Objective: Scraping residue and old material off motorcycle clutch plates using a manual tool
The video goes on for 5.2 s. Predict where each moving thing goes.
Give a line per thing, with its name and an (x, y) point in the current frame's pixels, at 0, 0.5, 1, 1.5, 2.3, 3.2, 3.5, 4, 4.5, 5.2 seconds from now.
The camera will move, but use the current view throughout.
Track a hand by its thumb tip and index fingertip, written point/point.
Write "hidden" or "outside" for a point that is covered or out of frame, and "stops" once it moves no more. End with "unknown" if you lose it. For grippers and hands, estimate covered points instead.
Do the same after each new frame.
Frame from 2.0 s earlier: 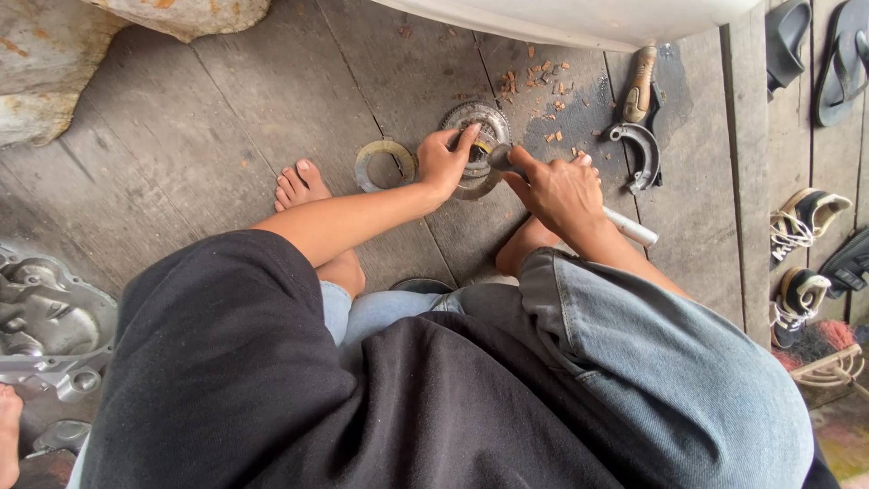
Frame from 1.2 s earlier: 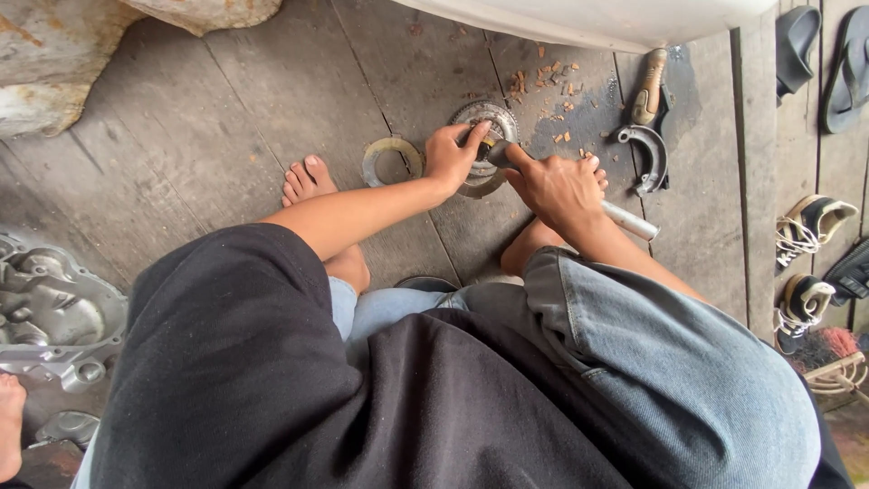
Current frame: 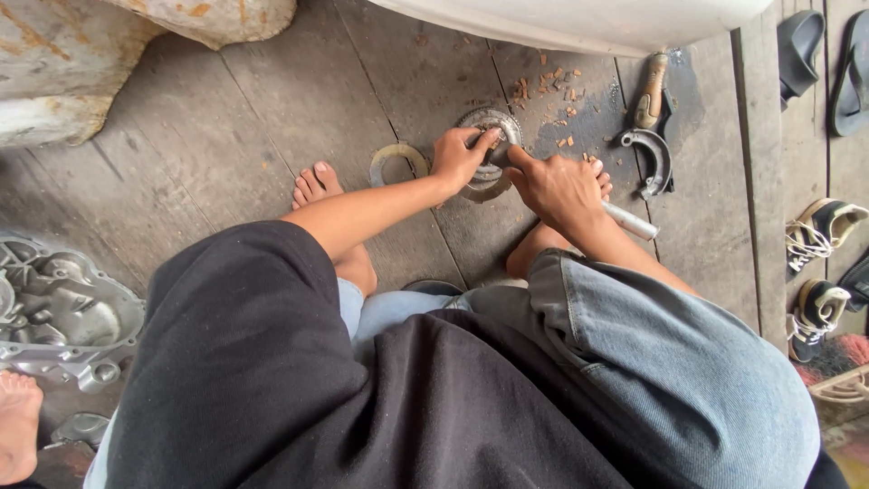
brown ring-shaped clutch plate: (483, 173) (482, 174) (481, 175) (479, 137) (472, 140) (728, 364) (768, 418) (571, 181) (467, 156) (484, 166)
scraper blade with silver metal handle: (504, 156) (501, 154) (502, 154) (576, 140) (565, 143) hidden hidden hidden (546, 161) (517, 163)
left hand: (498, 131)/(482, 159) (500, 135)/(485, 161) (498, 133)/(483, 158) (467, 99)/(473, 124) (465, 84)/(467, 91) (717, 212)/(718, 209) (760, 265)/(763, 256) (553, 102)/(574, 101) (444, 121)/(450, 122) (473, 150)/(484, 158)
right hand: (513, 171)/(519, 166) (509, 168)/(517, 163) (512, 172)/(519, 164) (557, 143)/(567, 131) (549, 148)/(558, 133) (569, 134)/(582, 100) (561, 142)/(575, 101) (522, 174)/(530, 129) (534, 175)/(530, 156) (521, 183)/(518, 166)

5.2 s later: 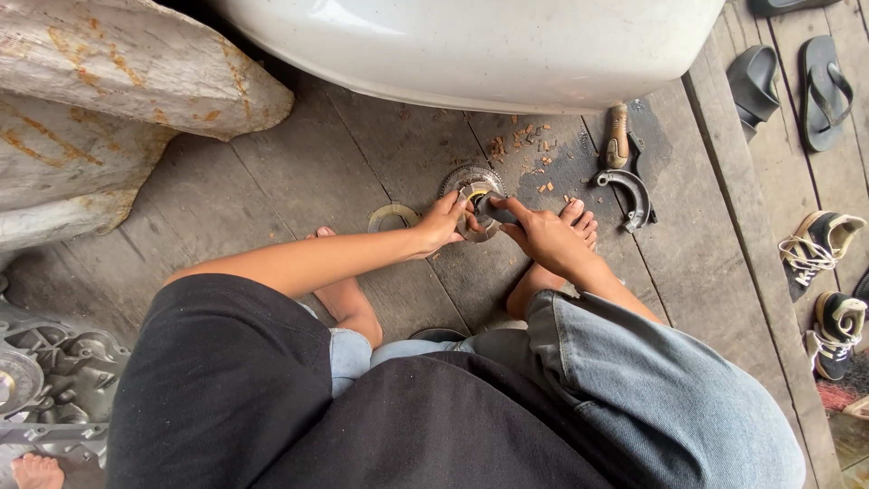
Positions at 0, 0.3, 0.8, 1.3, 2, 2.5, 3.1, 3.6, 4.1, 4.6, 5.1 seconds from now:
brown ring-shaped clutch plate: (475, 213) (485, 217) (487, 229) (485, 227) (484, 228) (477, 225) stops
left hand: (464, 199)/(475, 205) (469, 201)/(479, 201) (474, 210)/(480, 223) (475, 204)/(477, 219) (474, 203)/(478, 205) (476, 199)/(474, 215) (481, 193)/(475, 208) (484, 203)/(476, 213) (484, 195)/(485, 202) (485, 206)/(482, 210) (476, 199)/(485, 187)

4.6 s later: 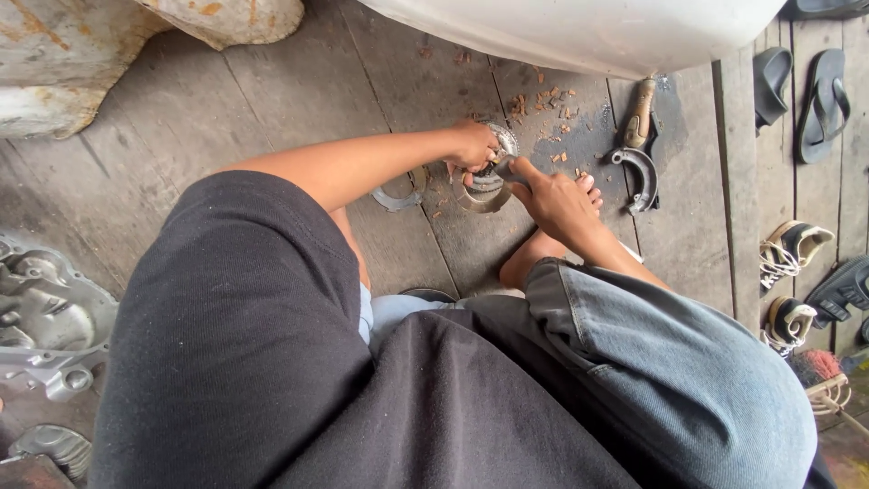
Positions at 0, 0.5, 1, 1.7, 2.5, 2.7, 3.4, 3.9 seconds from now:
left hand: (490, 167)/(486, 172) (481, 159)/(490, 149) (491, 175)/(496, 166) (489, 171)/(494, 164) stops

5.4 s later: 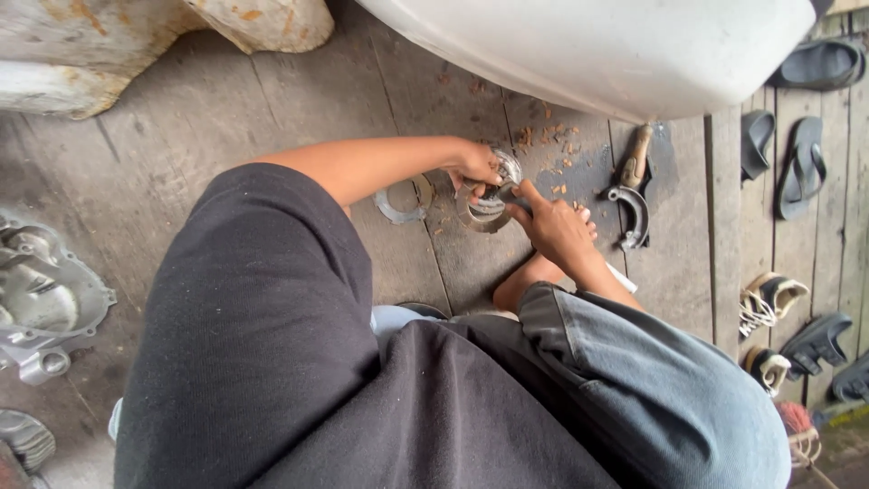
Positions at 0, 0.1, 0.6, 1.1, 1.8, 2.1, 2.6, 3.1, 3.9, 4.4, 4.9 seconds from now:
scraper blade with silver metal handle: (512, 196) (514, 196) (516, 203) (513, 200) (510, 194) (505, 185) (514, 215) (509, 207) stops
left hand: (500, 180)/(492, 183) (483, 191)/(476, 176) (470, 200)/(478, 204) (476, 186)/(481, 197) (489, 172)/(480, 185) (489, 177)/(490, 175) (488, 188)/(480, 197) (489, 183)/(486, 176) (493, 180)/(491, 169) (497, 186)/(493, 172) (495, 187)/(492, 175)
right hand: (509, 210)/(516, 195) (512, 209)/(519, 196) (514, 217)/(521, 204) (516, 216)/(519, 201) (510, 208)/(515, 194) (505, 199)/(509, 185) (514, 225)/(520, 214) stops

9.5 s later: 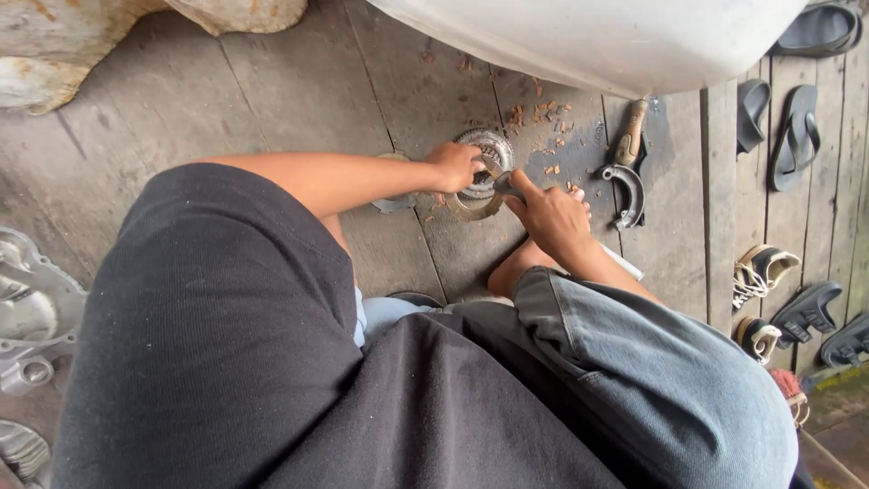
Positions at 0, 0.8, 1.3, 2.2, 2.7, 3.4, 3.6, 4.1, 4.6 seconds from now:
brown ring-shaped clutch plate: (474, 192) (476, 190) (490, 200) (502, 195) stops
scraper blade with silver metal handle: (506, 185) (519, 174) (515, 170) (506, 166) (502, 166) (507, 161) stops
left hand: (486, 171)/(478, 156) (485, 170)/(479, 159) (474, 179)/(480, 196) (486, 191)/(483, 197) (491, 188)/(495, 200) stops
right hand: (510, 201)/(515, 187) (522, 195)/(522, 170) (514, 190)/(514, 154) (513, 182)/(506, 152) (511, 185)/(501, 160) (515, 179)/(505, 153) stops

